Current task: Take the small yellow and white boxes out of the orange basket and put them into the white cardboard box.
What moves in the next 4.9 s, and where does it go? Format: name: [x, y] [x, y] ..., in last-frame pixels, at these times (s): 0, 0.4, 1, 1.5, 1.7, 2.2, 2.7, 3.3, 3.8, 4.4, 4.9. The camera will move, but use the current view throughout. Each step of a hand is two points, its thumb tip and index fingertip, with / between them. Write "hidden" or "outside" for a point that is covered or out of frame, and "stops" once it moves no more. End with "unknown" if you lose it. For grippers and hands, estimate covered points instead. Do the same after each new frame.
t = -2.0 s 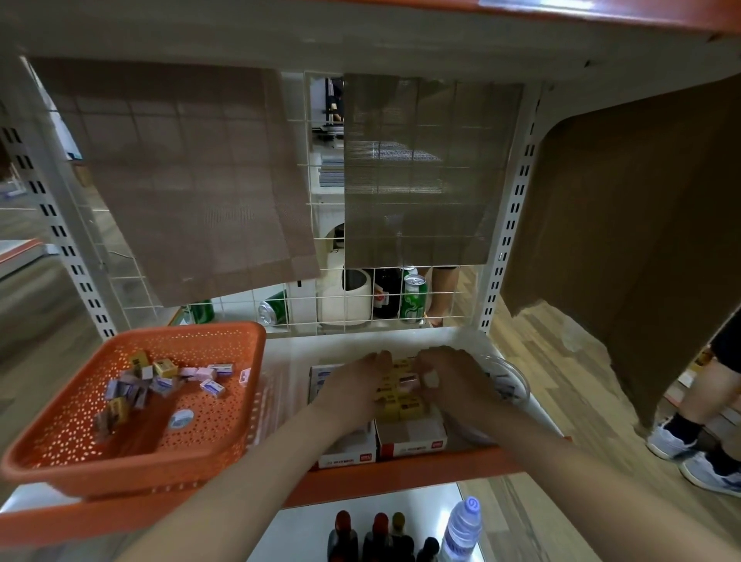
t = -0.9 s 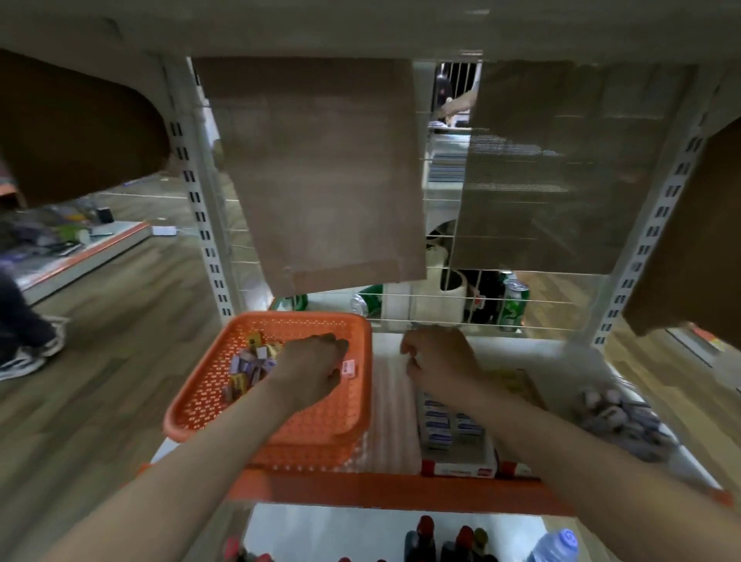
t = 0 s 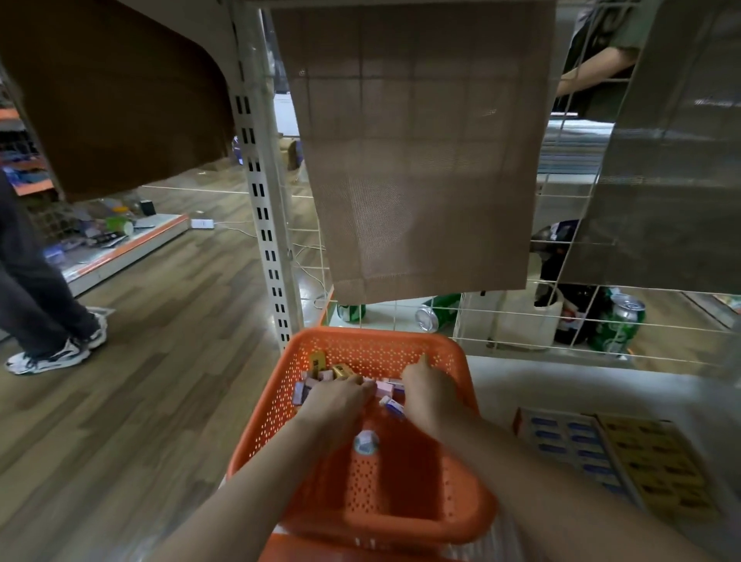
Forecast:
small pink and white box: hidden [416, 391] [443, 405] [639, 444] outside outside hidden hidden hidden hidden hidden
small white and blue box: [393, 407] [395, 415] [403, 416] [518, 423] [581, 439] [660, 461] [654, 460] [625, 458] [641, 527] hidden hidden
left hand: [364, 407]/[375, 386] [398, 406]/[410, 393] [401, 429]/[399, 406] [516, 434]/[516, 416] [583, 448]/[584, 425] [662, 469]/[658, 447] [651, 465]/[652, 445] [622, 463]/[618, 441] [571, 467]/[553, 442] [549, 478]/[550, 462] [570, 478]/[561, 455]
right hand: [415, 385]/[413, 370] [415, 388]/[411, 379] [449, 410]/[429, 397] [598, 432]/[591, 423] [686, 449]/[693, 448] outside outside/[734, 439] [631, 468]/[625, 447] [638, 534]/[645, 524] [616, 520]/[598, 514] [607, 519]/[592, 515]

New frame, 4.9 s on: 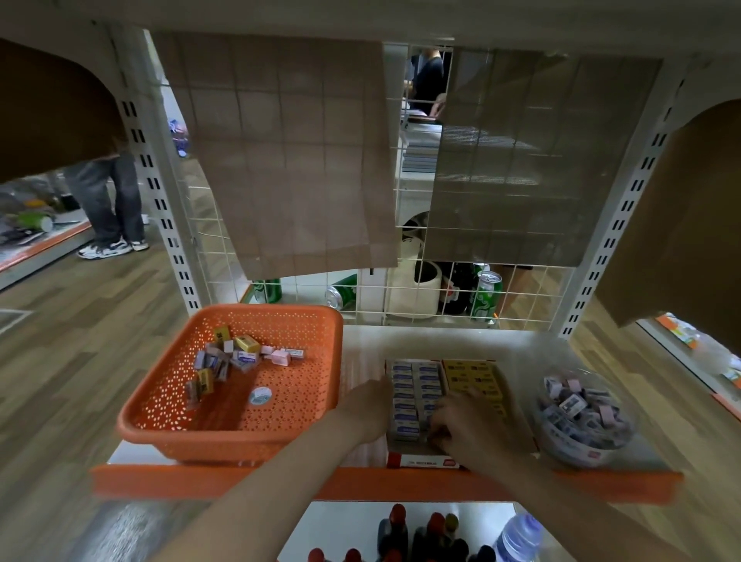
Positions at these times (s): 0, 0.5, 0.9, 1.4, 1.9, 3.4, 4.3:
small yellow box: [247, 344] [247, 344] [247, 344] [248, 342] [292, 326] [484, 381] [491, 405]
small white and blue box: hidden hidden hidden hidden hidden [406, 377] [412, 393]
left hand: [398, 398]/[401, 386] [291, 341]/[296, 323] [231, 351]/[240, 333] [229, 351]/[238, 334] [263, 346]/[262, 346] [420, 370]/[421, 353] [424, 387]/[425, 370]
right hand: [425, 426]/[419, 426] [340, 333]/[334, 331] [250, 341]/[266, 337] [246, 346]/[259, 339] [293, 330]/[295, 315] [485, 386]/[487, 367] [500, 396]/[491, 385]

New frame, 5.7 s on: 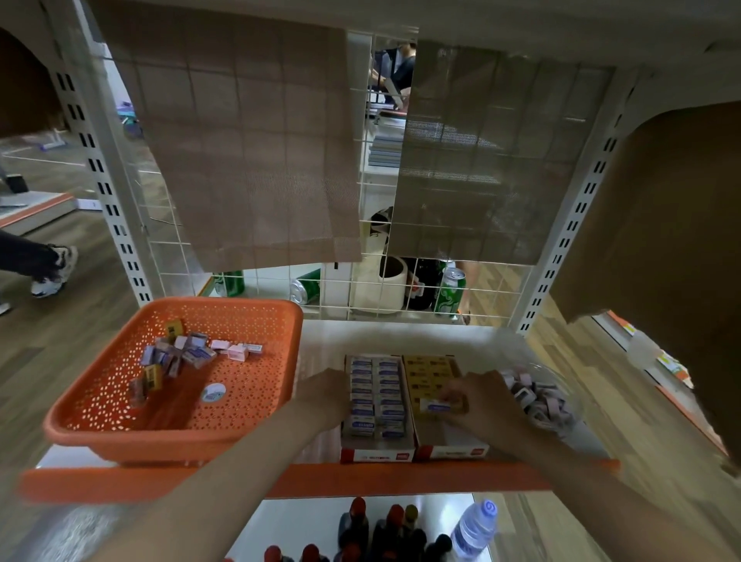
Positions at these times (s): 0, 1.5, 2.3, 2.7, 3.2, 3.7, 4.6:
small white and blue box: [438, 406] [390, 424] hidden hidden hidden hidden hidden
small white and blue box: [254, 348] [254, 348] hidden hidden [248, 350] [245, 344] [385, 366]
left hand: [357, 390]/[349, 396] [357, 398]/[354, 404] [184, 341]/[198, 331] [157, 356]/[177, 339] [184, 341]/[189, 323] [196, 340]/[206, 316] [326, 362]/[334, 345]
right hand: [429, 412]/[432, 394] [396, 416]/[386, 410] [245, 337]/[243, 343] [257, 343]/[250, 344] [256, 343]/[251, 342] [244, 346]/[241, 335] [378, 374]/[378, 365]

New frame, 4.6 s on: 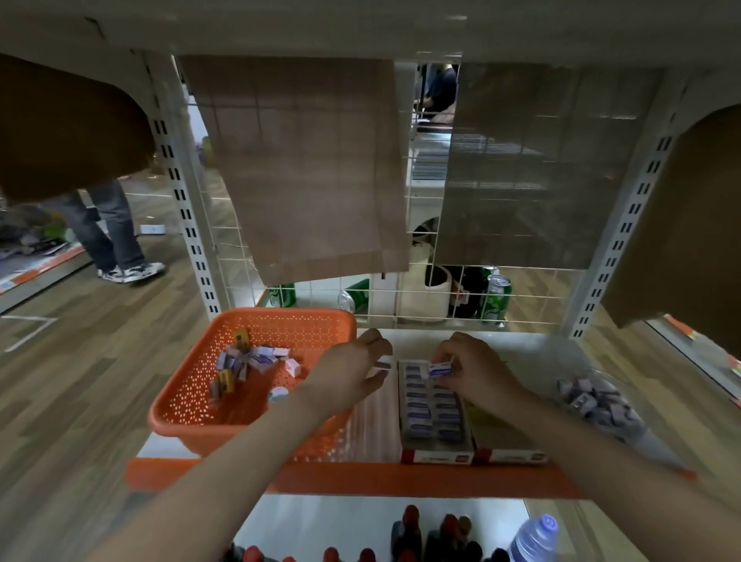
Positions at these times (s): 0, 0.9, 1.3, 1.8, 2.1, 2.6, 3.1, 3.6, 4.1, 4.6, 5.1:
small white and blue box: [440, 370] [450, 422] hidden hidden hidden hidden hidden hidden hidden hidden hidden
small white eraser box: [381, 366] [402, 391] [408, 397] [464, 407] [563, 377] hidden hidden hidden hidden hidden hidden
small pink and white box: [293, 367] [293, 367] [293, 367] [293, 367] [293, 367] [293, 367] [293, 367] [293, 367] [292, 363] [303, 359] [324, 340]
small pink and white box: [281, 352] [281, 352] [281, 352] [281, 352] [281, 352] [281, 352] [281, 352] [281, 352] [281, 352] [289, 349] [297, 344]
left hand: [385, 365]/[391, 349] [408, 391]/[415, 370] [415, 399]/[419, 369] [470, 412]/[476, 365] [462, 406]/[469, 354] [441, 383]/[450, 349] [295, 351]/[304, 332] [253, 346]/[261, 330] [273, 348]/[272, 335] [294, 352]/[294, 344] [299, 344]/[310, 325]
right hand: [434, 378]/[434, 368] [447, 423]/[441, 417] [435, 415]/[428, 387] [469, 424]/[464, 402] [574, 397]/[577, 386] [560, 374]/[553, 364] [359, 351]/[347, 342] [296, 355]/[296, 361] [295, 358]/[294, 350] [304, 354]/[303, 349] [327, 342]/[319, 334]

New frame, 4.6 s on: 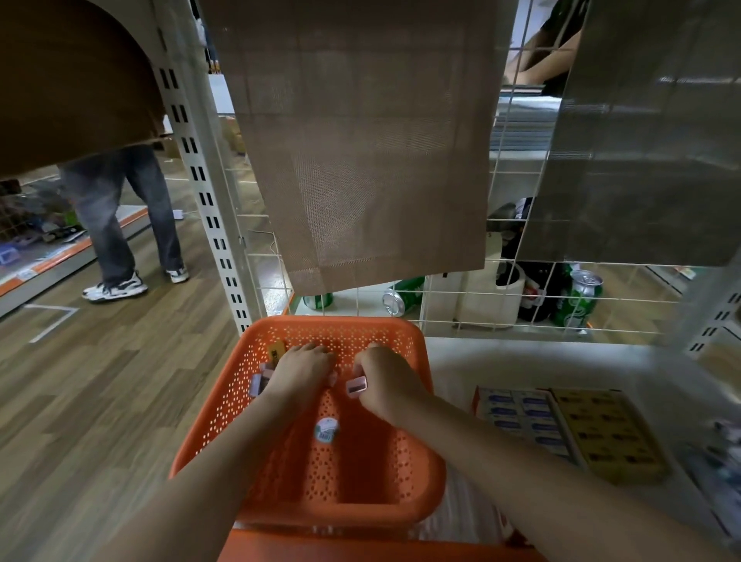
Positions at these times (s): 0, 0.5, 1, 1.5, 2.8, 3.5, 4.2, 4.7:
small pink and white box: [357, 385] [389, 366] [568, 375] outside hidden hidden hidden hidden
small pink and white box: [338, 370] [353, 370] [472, 378] [554, 394] [588, 407] outside hidden hidden
small pale blue box: hidden hidden hidden [335, 391] [335, 391] [335, 391] [335, 391] [321, 381]
left hand: [343, 373]/[341, 361] [357, 371]/[370, 345] [470, 391]/[478, 372] [557, 404]/[567, 388] [578, 418]/[601, 340] [531, 425]/[541, 390] [487, 425]/[500, 400] [341, 396]/[352, 369]
right hand: [359, 379]/[357, 372] [395, 370]/[384, 359] [562, 385]/[566, 376] outside [596, 428]/[599, 406] outside outside [470, 372]/[451, 367]

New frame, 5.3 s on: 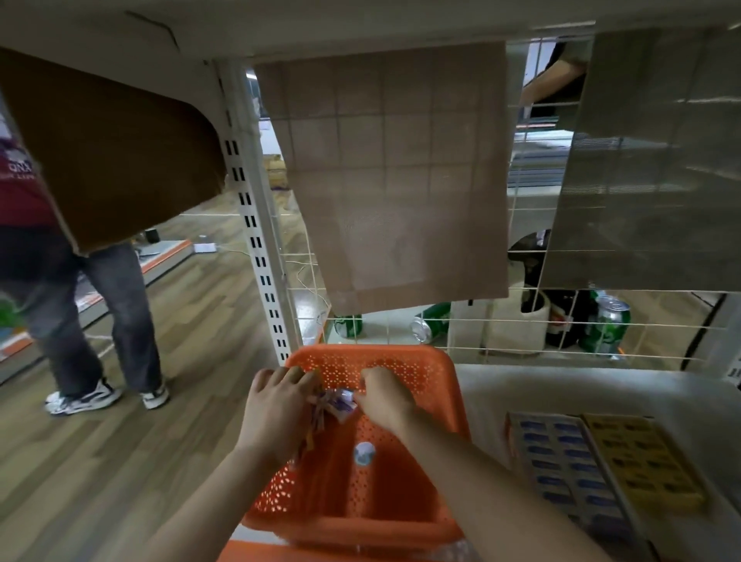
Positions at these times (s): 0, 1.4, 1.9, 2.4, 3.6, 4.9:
small pale blue box: [346, 397] [417, 395] [607, 442] outside hidden hidden
small white and blue box: hidden [370, 404] [494, 423] [587, 442] [610, 450] hidden
left hand: [312, 432]/[319, 398] [378, 405]/[375, 396] [499, 428]/[492, 408] [609, 452]/[598, 425] [616, 461]/[601, 438] [521, 477]/[520, 472]
right hand: [355, 392]/[360, 390] [412, 407]/[409, 387] [577, 447]/[573, 428] outside [629, 466]/[633, 450] [569, 528]/[557, 522]

